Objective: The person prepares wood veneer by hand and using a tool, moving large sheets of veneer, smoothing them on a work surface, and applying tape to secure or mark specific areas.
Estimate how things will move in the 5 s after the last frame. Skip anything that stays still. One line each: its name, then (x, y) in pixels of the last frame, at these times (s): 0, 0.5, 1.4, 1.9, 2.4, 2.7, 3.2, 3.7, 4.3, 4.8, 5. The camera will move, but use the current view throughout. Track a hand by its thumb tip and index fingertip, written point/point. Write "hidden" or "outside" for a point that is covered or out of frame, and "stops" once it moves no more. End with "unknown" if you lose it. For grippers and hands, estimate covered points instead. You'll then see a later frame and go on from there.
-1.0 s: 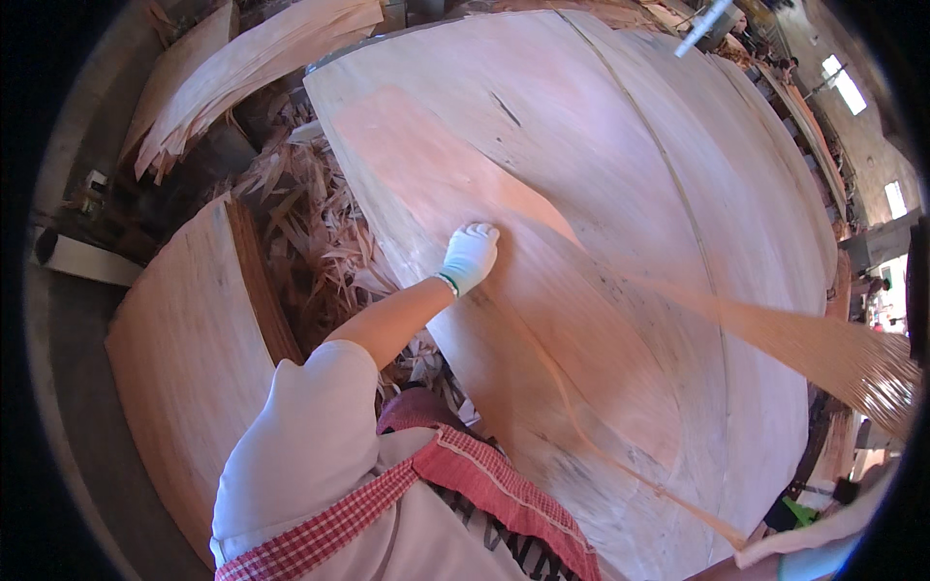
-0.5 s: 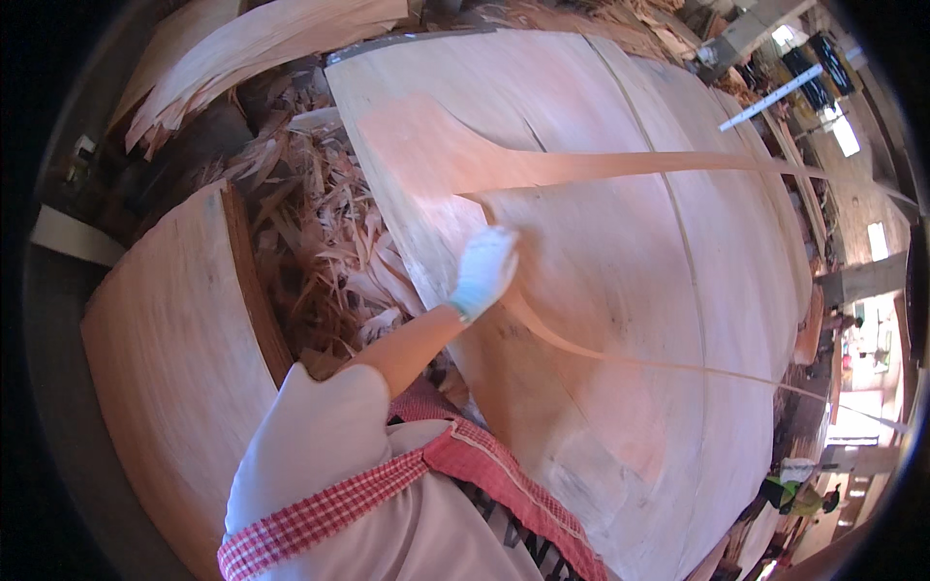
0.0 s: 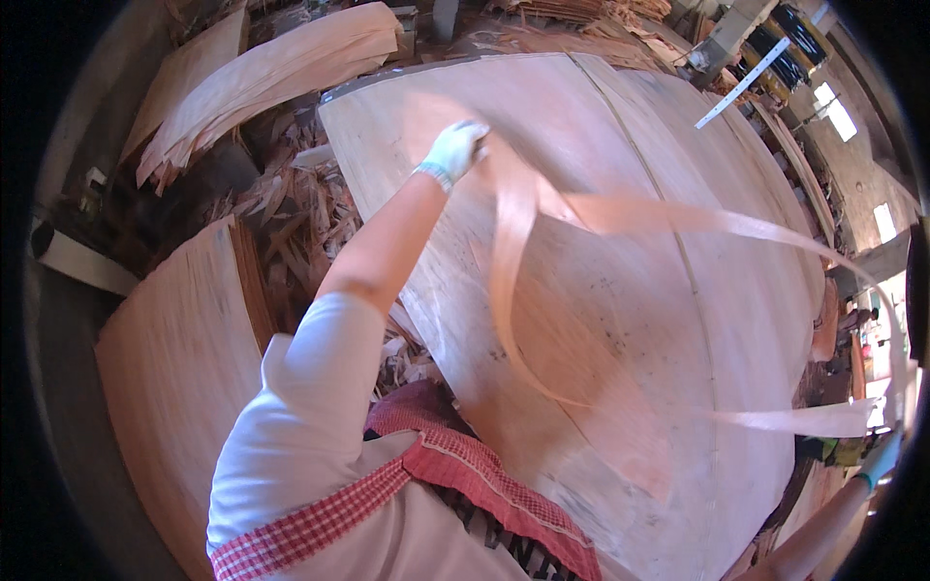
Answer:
thin forked pinkish veneer strip: (516, 182) (558, 154) (529, 201) (540, 209) (541, 199) (555, 207) (551, 215) (572, 190) (586, 243) (589, 218) (583, 189)
small black utility knife: hidden (854, 477) (609, 205) (573, 214) (567, 188) (569, 218) (571, 274) (507, 147) (592, 307) (612, 229) (594, 216)
left hand: (486, 133)/(483, 129) (523, 132)/(521, 130) (498, 144)/(500, 142) (500, 139)/(505, 135) (495, 140)/(502, 135) (498, 145)/(506, 136) (502, 145)/(506, 132) (502, 153)/(506, 123) (498, 151)/(502, 132) (495, 156)/(499, 154) (496, 161)/(502, 156)
right hand: (894, 425)/(890, 434) (846, 478)/(848, 489) (610, 205)/(615, 214) (572, 221)/(578, 217) (565, 196)/(572, 200) (495, 147)/(498, 154) (579, 279)/(581, 279) (514, 153)/(518, 156) (590, 305)/(599, 313) (599, 233)/(613, 230) (594, 226)/(603, 222)

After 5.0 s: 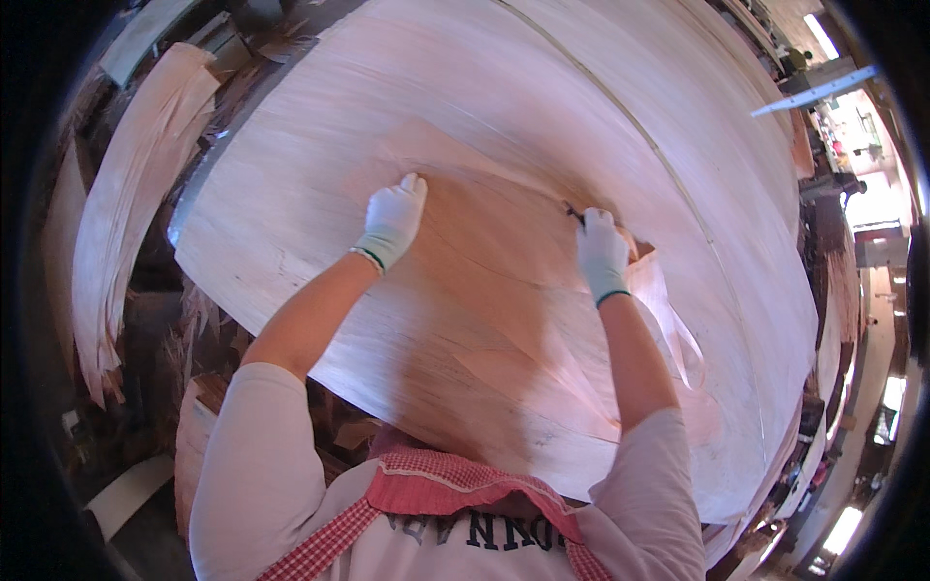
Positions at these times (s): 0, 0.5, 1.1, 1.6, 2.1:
thin forked pinkish veneer strip: (549, 186) (581, 173) (684, 398) (749, 470) (590, 536)
small black utility knife: (575, 215) (725, 259) (773, 468) (754, 556) hidden
left hand: (412, 197)/(417, 184) (410, 200)/(417, 187) (516, 379)/(530, 353) (616, 574)/(640, 574) (581, 449)/(588, 427)
right hand: (581, 230)/(589, 220) (699, 245)/(710, 223) (749, 452)/(776, 418) (749, 554)/(763, 547) (545, 562)/(546, 564)

